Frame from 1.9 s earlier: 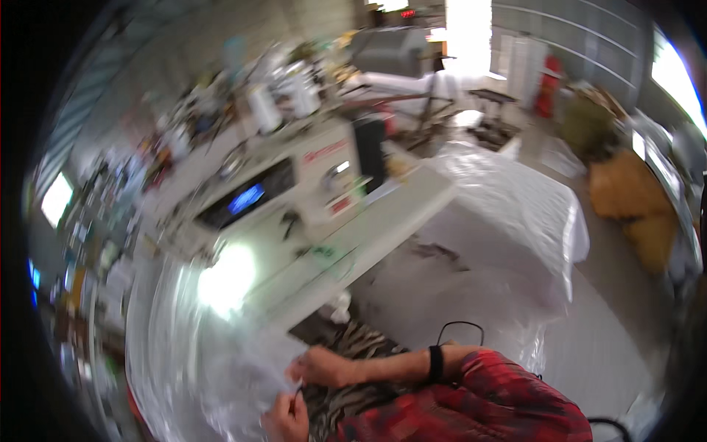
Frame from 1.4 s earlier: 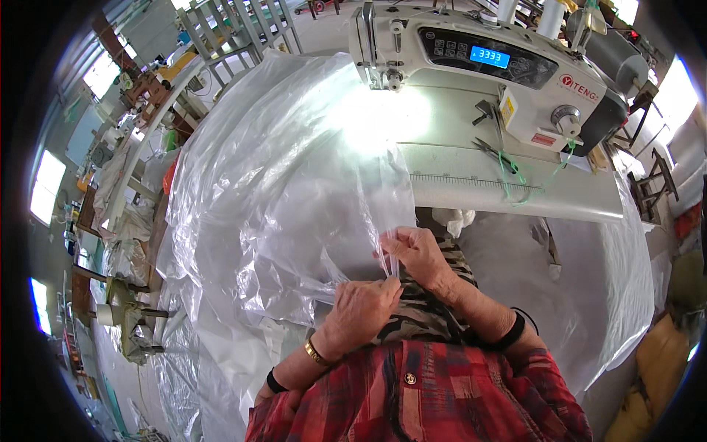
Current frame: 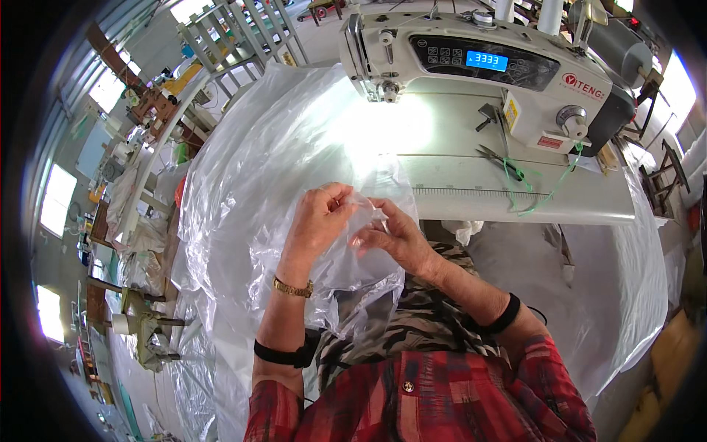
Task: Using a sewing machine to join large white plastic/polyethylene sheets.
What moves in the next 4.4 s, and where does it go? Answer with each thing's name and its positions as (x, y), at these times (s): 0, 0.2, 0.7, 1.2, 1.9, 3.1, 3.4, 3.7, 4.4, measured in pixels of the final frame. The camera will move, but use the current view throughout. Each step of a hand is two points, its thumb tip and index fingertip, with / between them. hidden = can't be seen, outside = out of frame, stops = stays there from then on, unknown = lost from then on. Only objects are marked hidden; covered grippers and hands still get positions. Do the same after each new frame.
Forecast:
large translucent white plastic sheet: (282, 199) (285, 200) (285, 192) (281, 190) (303, 202) (300, 197) (307, 199) stops
left hand: (353, 206)/(352, 191) (350, 192)/(344, 193) (349, 170)/(343, 166) (347, 164)/(341, 159) (387, 194)/(387, 186) (390, 198)/(385, 191) (389, 197)/(384, 190) (389, 198)/(384, 191) (391, 203)/(386, 197)
right hand: (362, 240)/(357, 206) (368, 244)/(365, 225) (381, 199)/(387, 195) (383, 180)/(387, 175) (424, 246)/(426, 231) (414, 261)/(412, 266) (416, 254)/(413, 258) stops

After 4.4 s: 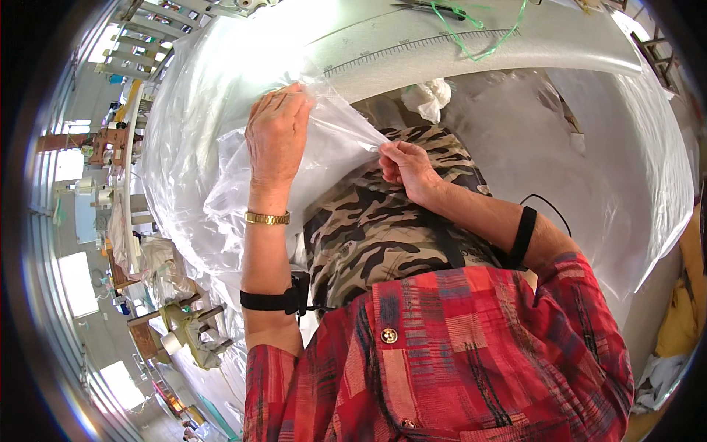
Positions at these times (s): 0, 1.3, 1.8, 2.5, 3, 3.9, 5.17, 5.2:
large translucent white plastic sheet: (226, 144) (217, 150) (210, 152) (215, 146) (219, 143) (213, 154) (219, 183) (220, 182)
left hand: (308, 102)/(301, 98) (298, 101)/(289, 98) (311, 120)/(289, 79) (305, 94)/(287, 95) (314, 98)/(302, 103) (313, 123)/(313, 117) (323, 112)/(310, 118) (324, 113)/(310, 119)
right hand: (382, 145)/(383, 155) (340, 167)/(344, 190) (338, 166)/(345, 192) (336, 166)/(345, 193) (336, 169)/(344, 196) (343, 174)/(360, 183) (349, 180)/(369, 182) (349, 180)/(369, 183)

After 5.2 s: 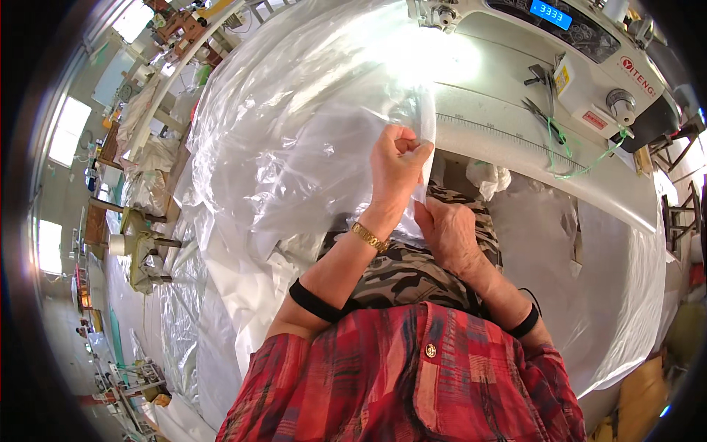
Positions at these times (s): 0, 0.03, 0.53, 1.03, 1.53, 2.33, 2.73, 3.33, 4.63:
large translucent white plastic sheet: (304, 138) (305, 138) (308, 123) (298, 108) (311, 88) (309, 78) (312, 76) (302, 87) (287, 71)
left hand: (432, 145)/(415, 141) (431, 145)/(415, 142) (437, 155)/(423, 143) (418, 156)/(421, 146) (411, 151)/(408, 153) (423, 80)/(419, 82) (421, 71)/(414, 73) (351, 172)/(361, 158) (411, 89)/(416, 83)
right hand: (417, 209)/(430, 219) (417, 209)/(429, 220) (409, 217)/(417, 222) (441, 192)/(448, 193) (414, 108)/(422, 87) (433, 86)/(430, 78) (432, 77)/(430, 73) (433, 80)/(445, 81) (428, 108)/(432, 108)

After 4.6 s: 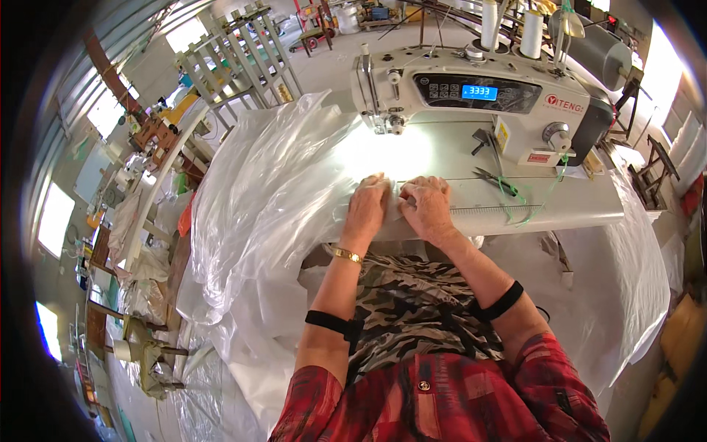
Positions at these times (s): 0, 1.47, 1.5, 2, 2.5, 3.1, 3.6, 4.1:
left hand: (381, 190)/(383, 182) (399, 242)/(401, 227) (400, 242)/(401, 227) (395, 205)/(396, 196) (401, 205)/(401, 193) (396, 211)/(389, 203) (395, 214)/(390, 200) (391, 202)/(386, 189)
right hand: (398, 202)/(402, 201) (404, 210)/(406, 208) (404, 210)/(406, 208) (410, 220)/(411, 214) (404, 182)/(400, 178) (395, 178)/(395, 168) (395, 183)/(395, 169) (394, 185)/(391, 172)

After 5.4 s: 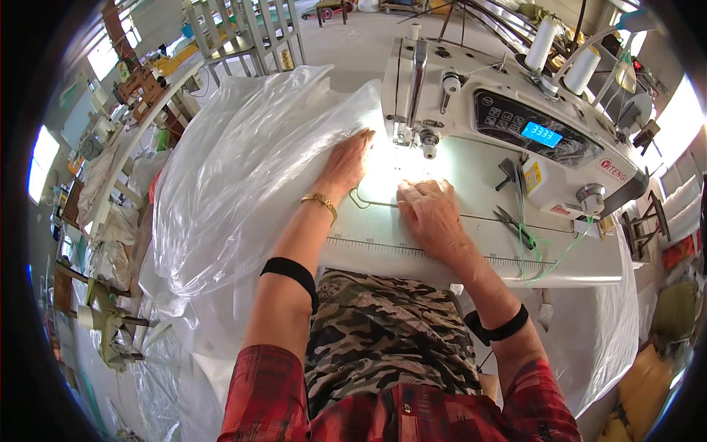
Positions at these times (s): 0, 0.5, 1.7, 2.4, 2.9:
large translucent white plastic sheet: (249, 182) (236, 188) (230, 201) (220, 209) (204, 237)
black scissors with green string: (515, 227) (514, 223) (388, 174) (444, 197) (489, 220)
left hand: (366, 153)/(371, 136) (339, 149)/(335, 147) (343, 159)/(336, 158) (347, 163)/(341, 157) (390, 201)/(380, 194)
right hand: (406, 204)/(405, 184) (505, 226)/(514, 218) (393, 179)/(399, 179) (441, 199)/(447, 184) (353, 270)/(355, 237)

